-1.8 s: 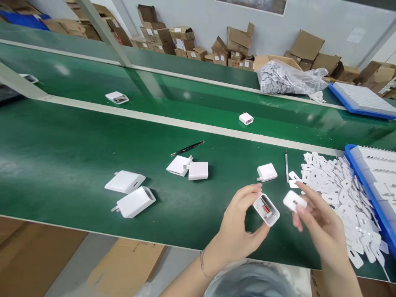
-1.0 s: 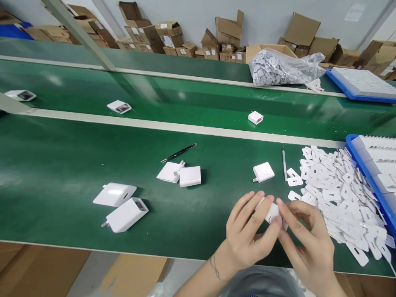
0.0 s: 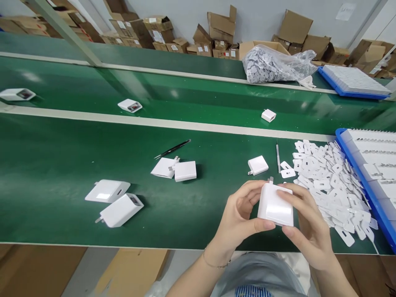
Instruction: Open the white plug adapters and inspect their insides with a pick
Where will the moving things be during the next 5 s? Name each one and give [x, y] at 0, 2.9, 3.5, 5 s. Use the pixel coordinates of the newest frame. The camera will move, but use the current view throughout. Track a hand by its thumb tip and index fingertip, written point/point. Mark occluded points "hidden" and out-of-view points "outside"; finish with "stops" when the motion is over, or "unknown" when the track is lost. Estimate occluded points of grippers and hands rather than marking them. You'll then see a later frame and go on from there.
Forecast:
white plug adapter: [257, 165] [255, 158] [255, 181] [272, 280]
white plug adapter: [269, 116] hidden [259, 171] [264, 175]
left hand: [277, 228]/[271, 186] [249, 168]/[253, 156] [257, 190]/[250, 165] [270, 244]/[269, 252]

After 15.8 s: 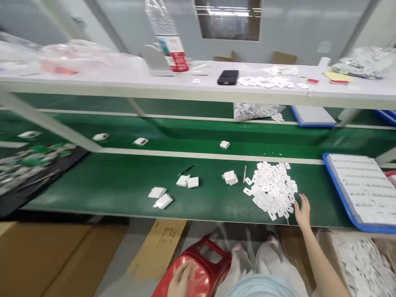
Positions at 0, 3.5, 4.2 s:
left hand: [191, 259]/[194, 260] [222, 161]/[216, 157] [223, 166]/[220, 160]
right hand: [293, 199]/[297, 193] [281, 192]/[284, 189] [279, 204]/[282, 203]

